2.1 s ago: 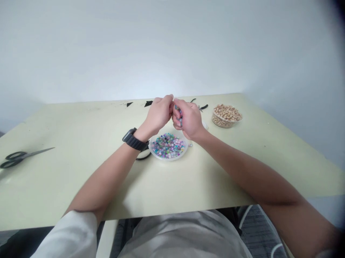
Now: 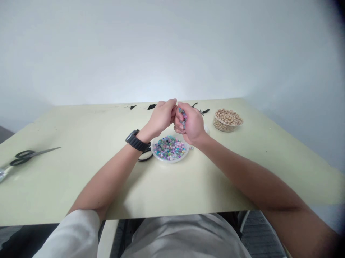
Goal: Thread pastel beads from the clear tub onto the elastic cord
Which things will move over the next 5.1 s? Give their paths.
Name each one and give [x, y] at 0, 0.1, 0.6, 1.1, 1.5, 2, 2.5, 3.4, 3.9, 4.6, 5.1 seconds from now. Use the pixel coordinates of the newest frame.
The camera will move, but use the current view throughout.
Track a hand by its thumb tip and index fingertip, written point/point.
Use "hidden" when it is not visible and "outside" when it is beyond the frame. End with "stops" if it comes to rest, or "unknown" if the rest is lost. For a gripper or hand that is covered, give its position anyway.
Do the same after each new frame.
pastel beads on clear elastic cord: [184, 117] [184, 116] [185, 116] [185, 116] [185, 116] [183, 116] [183, 117] [183, 117] [183, 118] [171, 126] [177, 124]
left hand: [177, 101]/[167, 113] [177, 101]/[166, 113] [178, 99]/[165, 112] [178, 99]/[166, 112] [179, 98]/[166, 111] [178, 100]/[166, 112] [178, 101]/[165, 112] [177, 103]/[165, 113] [176, 102]/[166, 114] [167, 92]/[158, 109] [172, 92]/[163, 111]
right hand: [177, 100]/[184, 119] [177, 100]/[184, 118] [178, 98]/[185, 118] [177, 97]/[185, 118] [178, 96]/[185, 117] [177, 97]/[184, 118] [177, 98]/[184, 119] [176, 100]/[183, 118] [176, 100]/[183, 119] [167, 113]/[176, 130] [170, 112]/[177, 124]

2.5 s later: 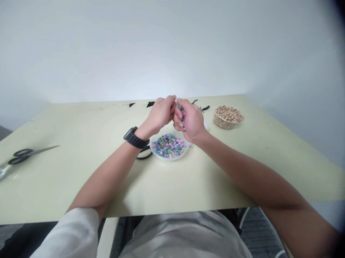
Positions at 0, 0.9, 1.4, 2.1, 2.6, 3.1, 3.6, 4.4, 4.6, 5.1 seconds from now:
pastel beads on clear elastic cord: [183, 114] [182, 114] [182, 115] [170, 123] [176, 121] stops
left hand: [177, 97]/[164, 110] [176, 99]/[164, 110] [175, 99]/[165, 111] [166, 88]/[157, 106] [171, 88]/[161, 108] [175, 89]/[162, 108] [175, 89]/[163, 108] [174, 89]/[164, 108] [174, 90]/[163, 107] [172, 92]/[163, 108]
right hand: [176, 94]/[183, 116] [175, 96]/[183, 116] [176, 96]/[182, 116] [166, 110]/[176, 127] [169, 109]/[176, 122] stops

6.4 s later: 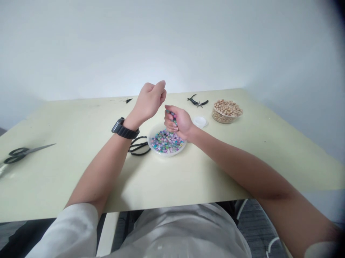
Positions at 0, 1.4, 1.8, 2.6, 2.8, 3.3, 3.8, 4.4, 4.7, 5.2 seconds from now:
pastel beads on clear elastic cord: [174, 118] [168, 122] [168, 121] [168, 123] [167, 123] [167, 121] [166, 121] [163, 120] [164, 121] [165, 122]
right hand: [165, 106]/[173, 118] [159, 111]/[169, 125] [160, 110]/[169, 126] [158, 112]/[169, 126] stops

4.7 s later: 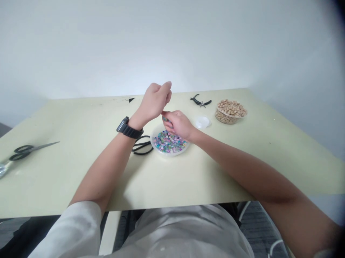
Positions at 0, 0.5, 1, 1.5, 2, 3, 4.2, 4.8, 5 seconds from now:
pastel beads on clear elastic cord: [167, 120] [169, 122] [170, 122] [171, 123] [170, 123] [171, 126] [169, 128] stops
right hand: [161, 111]/[173, 123] [161, 112]/[172, 124] [159, 112]/[174, 126] [159, 109]/[176, 127] [164, 107]/[176, 127] [163, 111]/[176, 131] [157, 112]/[174, 131] [157, 114]/[173, 133] [157, 117]/[172, 134]

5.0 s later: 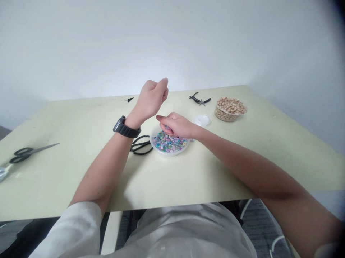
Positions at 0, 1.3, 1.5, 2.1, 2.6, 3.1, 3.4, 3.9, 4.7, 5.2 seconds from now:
pastel beads on clear elastic cord: [168, 129] [176, 119] [176, 119] [176, 117] [177, 117] [181, 117] [180, 116] [167, 124] [177, 116] [178, 116]
right hand: [155, 116]/[172, 133] [163, 109]/[175, 118] [163, 109]/[177, 118] [165, 109]/[178, 117] [165, 108]/[178, 116] [169, 106]/[181, 114] [169, 106]/[180, 114] [157, 113]/[171, 128] [165, 106]/[177, 116] [166, 106]/[178, 115]

